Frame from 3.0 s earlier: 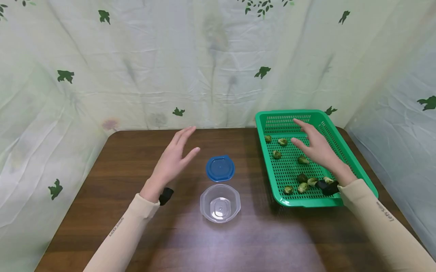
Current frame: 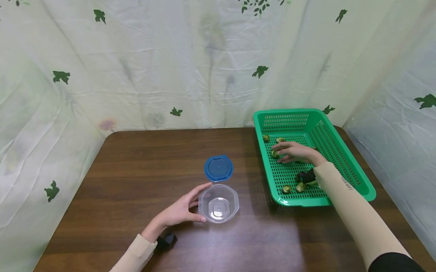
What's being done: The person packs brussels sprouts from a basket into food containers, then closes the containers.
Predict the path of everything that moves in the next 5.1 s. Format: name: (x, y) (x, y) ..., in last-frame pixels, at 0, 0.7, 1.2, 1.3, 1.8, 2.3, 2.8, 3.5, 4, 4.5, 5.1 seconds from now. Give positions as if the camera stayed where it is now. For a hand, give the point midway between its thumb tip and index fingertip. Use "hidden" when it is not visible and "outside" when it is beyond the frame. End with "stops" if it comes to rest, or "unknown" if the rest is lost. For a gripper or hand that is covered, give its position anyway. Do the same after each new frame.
green brussels sprout: (275, 154) (275, 155) (278, 147) (279, 146) (280, 143) (273, 144) (257, 154) (233, 178) (225, 189) (217, 203) (216, 211)
right hand: (269, 150) (269, 151) (273, 145) (274, 143) (274, 140) (267, 142) (251, 153) (227, 176) (218, 188) (210, 203) (208, 209)

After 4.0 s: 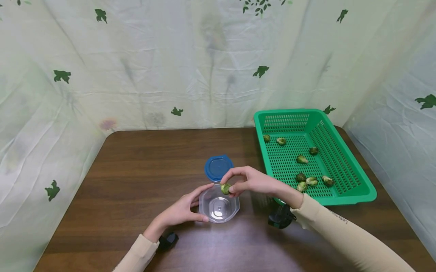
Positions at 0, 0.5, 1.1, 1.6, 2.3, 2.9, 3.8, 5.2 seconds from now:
green brussels sprout: (225, 189) (218, 203) (217, 211) (228, 206) stops
right hand: (219, 187) (211, 203) (209, 208) (214, 197) (231, 178) (253, 159) (284, 144) (300, 152)

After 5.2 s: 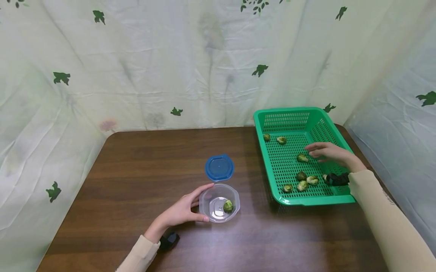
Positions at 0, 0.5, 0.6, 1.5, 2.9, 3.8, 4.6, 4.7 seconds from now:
pale green brussels sprout: (302, 158) (302, 157) (301, 158) (300, 151) (283, 149) (259, 166) (238, 191) (236, 193)
right hand: (301, 151) (296, 154) (295, 154) (293, 149) (276, 148) (251, 164) (231, 190) (229, 191)

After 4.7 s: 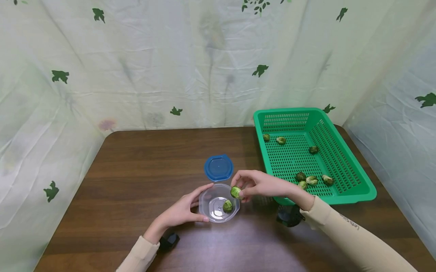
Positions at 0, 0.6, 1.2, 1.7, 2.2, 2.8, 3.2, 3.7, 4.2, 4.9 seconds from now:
pale green brussels sprout: (236, 193) (223, 207) (215, 200) stops
right hand: (229, 191) (220, 200) (226, 190) (242, 173) (263, 164) (277, 161) (280, 163) (279, 174) (277, 183) (280, 179)

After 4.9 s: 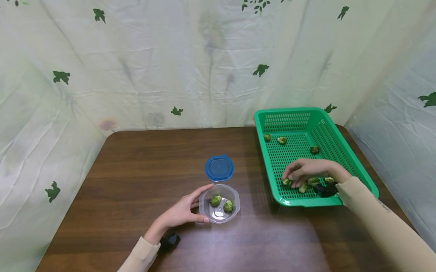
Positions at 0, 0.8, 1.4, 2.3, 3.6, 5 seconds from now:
small brussels sprout: (287, 182) (290, 165) (290, 160) (280, 160) (246, 185) (225, 209)
right hand: (280, 179) (283, 165) (282, 159) (274, 159) (239, 184) (216, 208)

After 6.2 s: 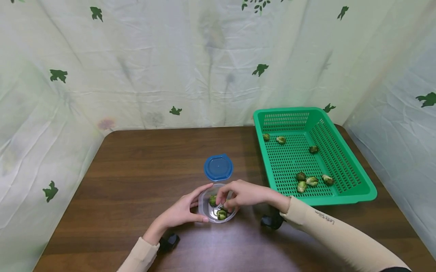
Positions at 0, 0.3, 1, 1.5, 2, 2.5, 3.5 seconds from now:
right hand: (216, 205) (219, 199) (238, 178) (264, 163) (283, 158) (291, 156) (292, 165)

